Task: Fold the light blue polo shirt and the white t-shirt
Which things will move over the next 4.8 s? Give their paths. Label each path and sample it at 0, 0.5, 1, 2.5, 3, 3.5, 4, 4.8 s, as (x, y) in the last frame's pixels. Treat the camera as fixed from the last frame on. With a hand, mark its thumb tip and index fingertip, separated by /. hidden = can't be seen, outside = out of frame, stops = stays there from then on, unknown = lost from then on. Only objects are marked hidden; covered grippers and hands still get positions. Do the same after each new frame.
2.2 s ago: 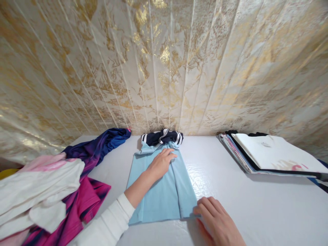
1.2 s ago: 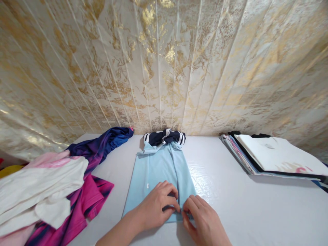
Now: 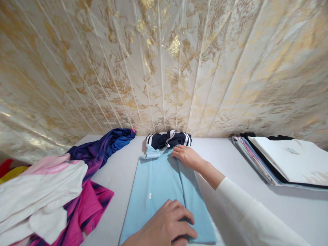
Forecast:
light blue polo shirt: (167, 182) (166, 181) (166, 184) (167, 188) (166, 187) (166, 186) (167, 185) (168, 189)
left hand: (188, 241)/(195, 238) (198, 245)/(199, 227) outside/(210, 236) (134, 238)/(142, 234) (122, 242)/(128, 242) outside (149, 216)/(152, 192) (183, 191)/(192, 181)
right hand: (176, 155)/(173, 158) (182, 163)/(172, 159) (181, 174)/(178, 161) (184, 173)/(176, 171) (151, 240)/(140, 238) (147, 243)/outside (178, 188)/(173, 174) (219, 242)/outside

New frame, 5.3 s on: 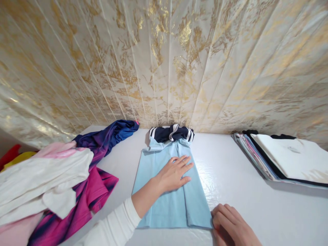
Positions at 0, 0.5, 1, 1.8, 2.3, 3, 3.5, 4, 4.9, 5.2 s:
light blue polo shirt: (170, 178) (169, 190) (169, 196) (169, 189) (169, 192) (169, 201) (168, 208) (168, 208) (169, 170) (170, 169)
left hand: (191, 180)/(194, 165) (202, 212)/(203, 189) (202, 226)/(209, 208) (163, 152)/(162, 141) (161, 199)/(159, 174) unknown
right hand: (217, 227)/(219, 235) (218, 213)/(214, 217) (191, 165)/(182, 159) (176, 153)/(180, 142) (179, 185)/(180, 166) (189, 242)/(189, 214) unknown

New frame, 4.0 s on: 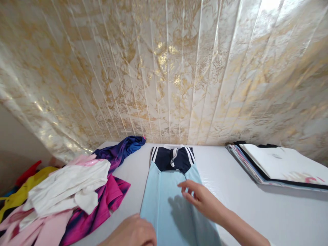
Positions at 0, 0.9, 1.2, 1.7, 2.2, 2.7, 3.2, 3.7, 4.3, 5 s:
light blue polo shirt: (172, 205) (173, 178) (173, 177) (174, 176) (171, 179) (174, 180) (172, 176) (175, 178) stops
left hand: (154, 240)/outside (154, 148)/(159, 152) unknown
right hand: (184, 190)/(178, 187) (180, 146)/(183, 149) (184, 143)/(184, 146) (188, 145)/(187, 145) (186, 145)/(188, 149) (191, 145)/(189, 147) (171, 150)/(164, 146) (190, 145)/(187, 147) (177, 146)/(176, 145) (179, 151)/(177, 147)

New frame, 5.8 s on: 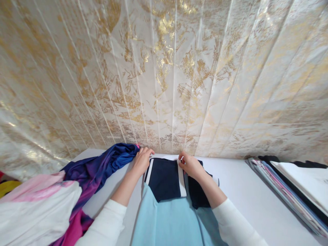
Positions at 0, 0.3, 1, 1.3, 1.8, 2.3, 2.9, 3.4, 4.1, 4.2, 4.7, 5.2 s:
light blue polo shirt: (174, 216) (174, 216) (175, 207) (174, 208) (174, 209) (174, 210) (175, 210) (173, 213) (176, 223) (175, 225) (174, 224) (177, 229)
left hand: (148, 156)/(155, 156) (159, 164)/(160, 160) (180, 182)/(182, 169) (169, 162)/(174, 164) (170, 169)/(178, 159) (175, 179)/(171, 161) (173, 175)/(171, 164) (196, 199)/(197, 182) (202, 211)/(198, 183) (202, 214)/(198, 183) (190, 208)/(188, 182) (182, 207)/(179, 181)
right hand: (182, 164)/(179, 161) (183, 165)/(179, 160) (204, 171)/(209, 172) (189, 155)/(183, 156) (201, 164)/(194, 163) (203, 161)/(202, 163) (199, 161)/(201, 161) (202, 160)/(200, 161) (210, 190)/(204, 179) (211, 189)/(204, 179) (201, 226)/(200, 199) (200, 225)/(199, 196)

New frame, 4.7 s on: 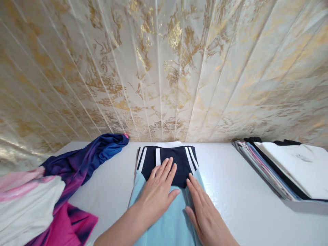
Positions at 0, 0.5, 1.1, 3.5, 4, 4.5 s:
light blue polo shirt: (167, 204) (170, 207) (170, 207) (170, 207) (170, 207) (173, 208)
left hand: (179, 190)/(177, 167) (170, 190)/(168, 167) (148, 221)/(149, 193) unknown
right hand: (188, 204)/(188, 181) (187, 204)/(187, 178) (188, 232)/(192, 198) unknown

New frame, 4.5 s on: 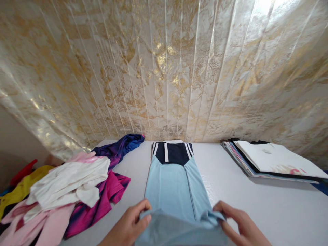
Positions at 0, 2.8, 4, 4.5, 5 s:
light blue polo shirt: (175, 195) (173, 179) stops
right hand: (215, 213)/(213, 219) (204, 214)/(199, 197) (181, 183)/(181, 167) (190, 176)/(187, 172) (202, 190)/(197, 189)

